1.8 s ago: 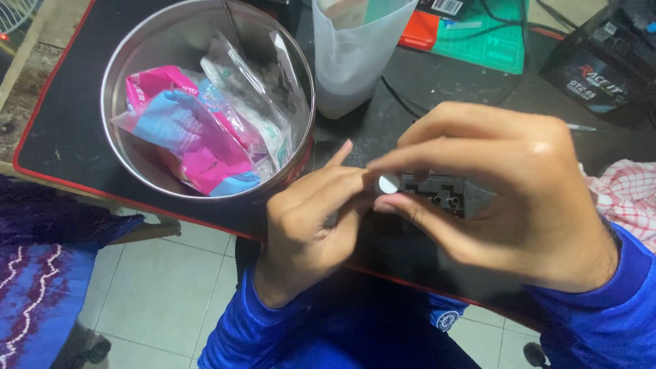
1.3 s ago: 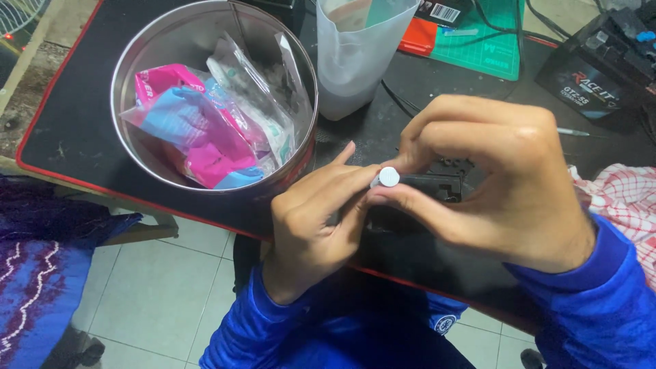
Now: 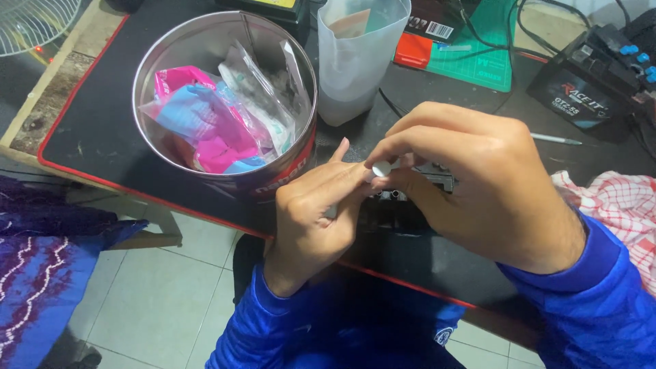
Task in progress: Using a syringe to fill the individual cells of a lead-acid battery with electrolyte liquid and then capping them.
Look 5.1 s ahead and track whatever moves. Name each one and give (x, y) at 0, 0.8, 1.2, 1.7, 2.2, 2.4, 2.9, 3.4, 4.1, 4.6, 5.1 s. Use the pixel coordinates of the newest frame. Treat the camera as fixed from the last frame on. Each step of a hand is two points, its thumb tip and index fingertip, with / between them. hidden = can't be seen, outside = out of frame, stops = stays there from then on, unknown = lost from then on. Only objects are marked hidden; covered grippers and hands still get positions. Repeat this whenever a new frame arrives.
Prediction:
syringe with blue needle hub: (379, 171) (377, 173) (381, 176) (390, 173) (391, 175) (385, 174) (372, 174) (375, 174) (372, 175) (467, 168) (598, 157)
black Rossi battery: (402, 205) (402, 205) (402, 205) (402, 205) (402, 205) (402, 205) (402, 205) (402, 205) (395, 216) (408, 207) (403, 219)
left hand: (373, 184)/(378, 175) (364, 182)/(377, 164) (365, 181)/(376, 165) (369, 180)/(377, 166) (374, 180)/(371, 169) (364, 182)/(374, 171) (363, 183)/(369, 170) (367, 184)/(379, 172) (403, 249)/(361, 148) (396, 240)/(364, 152) (396, 250)/(361, 185)
right hand: (382, 162)/(375, 164) (381, 150)/(393, 149) (385, 161)/(390, 165) (376, 169)/(388, 177) (369, 183)/(387, 195) (370, 177)/(390, 194) (380, 165)/(406, 189) (374, 174)/(405, 201) (383, 173)/(378, 175) unknown

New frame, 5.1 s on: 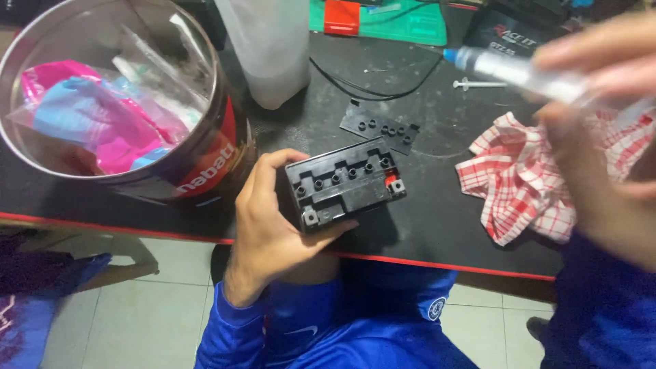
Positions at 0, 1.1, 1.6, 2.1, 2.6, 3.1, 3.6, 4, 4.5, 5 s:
syringe with blue needle hub: (523, 74) (445, 155) stops
black Rossi battery: (343, 187) (350, 201) (350, 201) (350, 200) (347, 213) (348, 208) (356, 207) (382, 205) (410, 214) (521, 262)
black cover strip with black caps: (379, 127) (379, 127) (378, 126) (406, 121) (373, 184) (356, 191) (367, 188) (367, 188) (398, 197) (486, 240)
left hand: (353, 223)/(303, 162) (353, 243)/(324, 171) (349, 244)/(321, 171) (348, 244)/(320, 172) (349, 244)/(315, 173) (348, 246)/(319, 173) (354, 240)/(325, 178) (383, 238)/(353, 175) (405, 251)/(380, 180) (527, 312)/(514, 216)
right hand: (559, 116)/(582, 89) (411, 159)/(420, 114) (422, 123)/(422, 125) (458, 107)/(455, 113) (429, 158)/(431, 165) (398, 172)/(401, 178) (510, 102)/(504, 101) (607, 8)/outside (422, 262)/(417, 165) (518, 310)/(547, 224)

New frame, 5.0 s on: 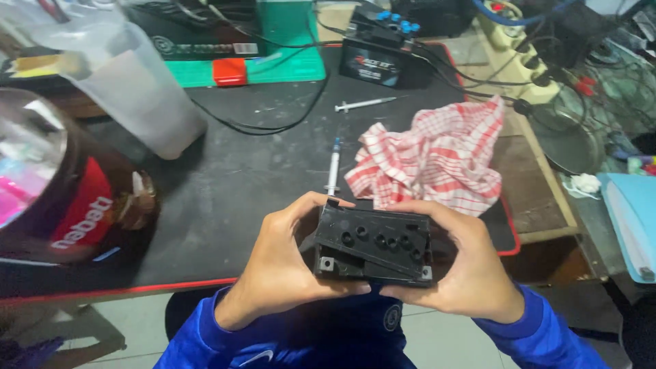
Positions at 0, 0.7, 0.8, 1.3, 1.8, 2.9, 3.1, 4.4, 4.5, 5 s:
black Rossi battery: (374, 249) (497, 234) (512, 231) (548, 204) (561, 192) (545, 104) (494, 60) (380, 50) stops
black cover strip with black caps: (372, 238) (493, 220) (508, 218) (543, 193) (560, 178) (555, 86) (499, 42) (383, 26) stops
black Race It battery: (381, 53) (381, 53) (381, 53) (376, 44) (376, 46) (350, 78) (305, 145) (232, 221) (230, 220) (233, 212)
black cover strip with blue caps: (387, 22) (387, 22) (387, 22) (388, 19) (387, 22) (357, 45) (309, 118) (222, 202) (220, 201) (225, 192)
left hand: (368, 291)/(352, 211) (364, 124)/(346, 13) (369, 98)/outside (368, 71)/(368, 17) (376, 68)/(372, 28) (357, 110)/(320, 59) (313, 177)/(267, 119) (236, 247)/(185, 208) (234, 246)/(182, 207) (233, 244)/(186, 190)
right hand: (381, 292)/(390, 212) (499, 269)/(535, 199) (516, 262)/(553, 193) (550, 238)/(600, 165) (565, 225)/(613, 149) (543, 132)/(594, 65) (489, 84)/(530, 22) (398, 60)/outside (415, 43)/outside (283, 211)/(271, 163)

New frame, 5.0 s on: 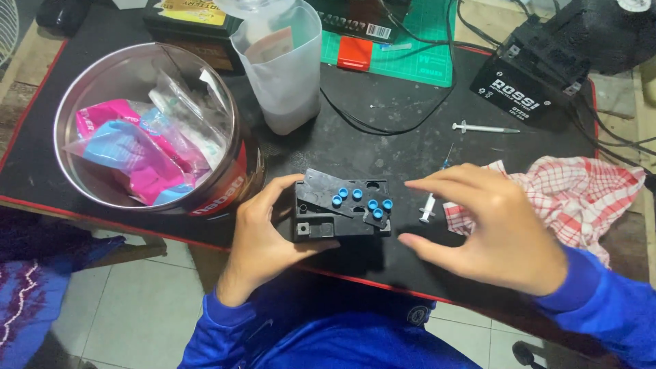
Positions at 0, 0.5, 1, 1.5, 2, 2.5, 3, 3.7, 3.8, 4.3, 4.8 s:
black cover strip with blue caps: (346, 197) (345, 198) (352, 201) (373, 199) (384, 200) (371, 206) (369, 205) (411, 173) (407, 160) (399, 153) (388, 163)
left hand: (338, 246)/(307, 180) (333, 245)/(304, 177) (331, 246)/(307, 179) (281, 251)/(277, 158) (312, 232)/(277, 158) (355, 223)/(345, 173) (360, 229)/(342, 172) (299, 215)/(299, 147) (297, 216)/(300, 164) (241, 198)/(129, 195) (225, 186)/(124, 201)
right hand: (403, 237)/(406, 188) (382, 228)/(392, 198) (393, 222)/(400, 199) (409, 221)/(421, 194) (417, 225)/(430, 199) (408, 229)/(416, 204) (395, 228)/(400, 200) (425, 198)/(437, 165) (427, 188)/(437, 158) (414, 175)/(423, 149) (403, 188)/(412, 155)

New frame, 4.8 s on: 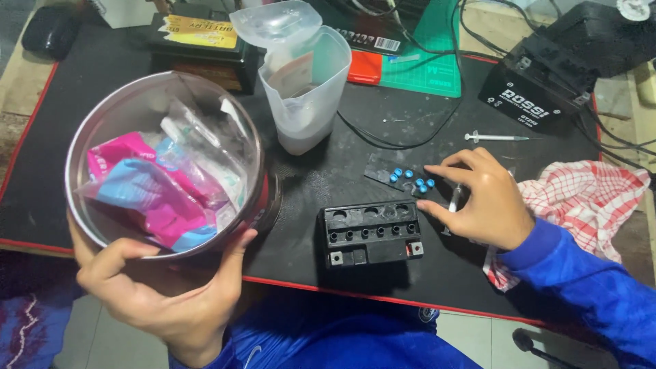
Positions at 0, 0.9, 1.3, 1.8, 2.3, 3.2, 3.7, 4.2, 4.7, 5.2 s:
translucent plastic jug with flip lid: (304, 87) (304, 87) (307, 89) (309, 136) (311, 158) (309, 162) stops
round Nabati tin holding plastic wrappers: (169, 167) (143, 161) (145, 162) (150, 174) stops
left hand: (252, 227)/(152, 256) (215, 224)/(112, 239) (224, 222)/(108, 223) (296, 254)/(291, 245) (324, 259)/(328, 198) (327, 259)/(322, 204) stops
right hand: (418, 204)/(424, 171) (343, 132)/(322, 48) (321, 148)/(282, 90) (324, 189)/(286, 144) (345, 195)/(302, 147) (425, 198)/(431, 195) (425, 196)/(433, 197) (433, 202)/(431, 192) (438, 197)/(437, 192) (431, 190)/(429, 176)

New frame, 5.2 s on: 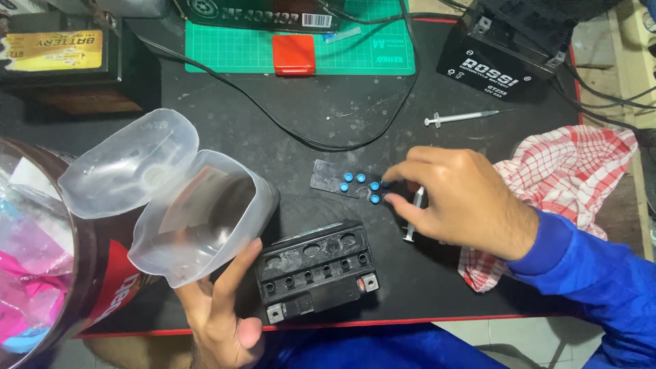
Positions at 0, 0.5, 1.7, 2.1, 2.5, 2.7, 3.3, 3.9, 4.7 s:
syringe with blue needle hub: (416, 205) (416, 205) (536, 171) (402, 185) (150, 210) (183, 200) (212, 179) (203, 172) (201, 174)
translucent plastic jug with flip lid: (205, 216) (205, 218) (192, 223) (194, 230) stops
left hand: (250, 331)/(255, 246) (248, 332)/(256, 248) outside/(243, 258) outside (167, 270)/(75, 213) (199, 219)/(163, 187) (221, 188)/(182, 197) (199, 170)/(174, 193) (185, 193)/(192, 198)
right hand: (389, 196)/(386, 180) (391, 199)/(389, 184) (603, 189)/(566, 154) unknown

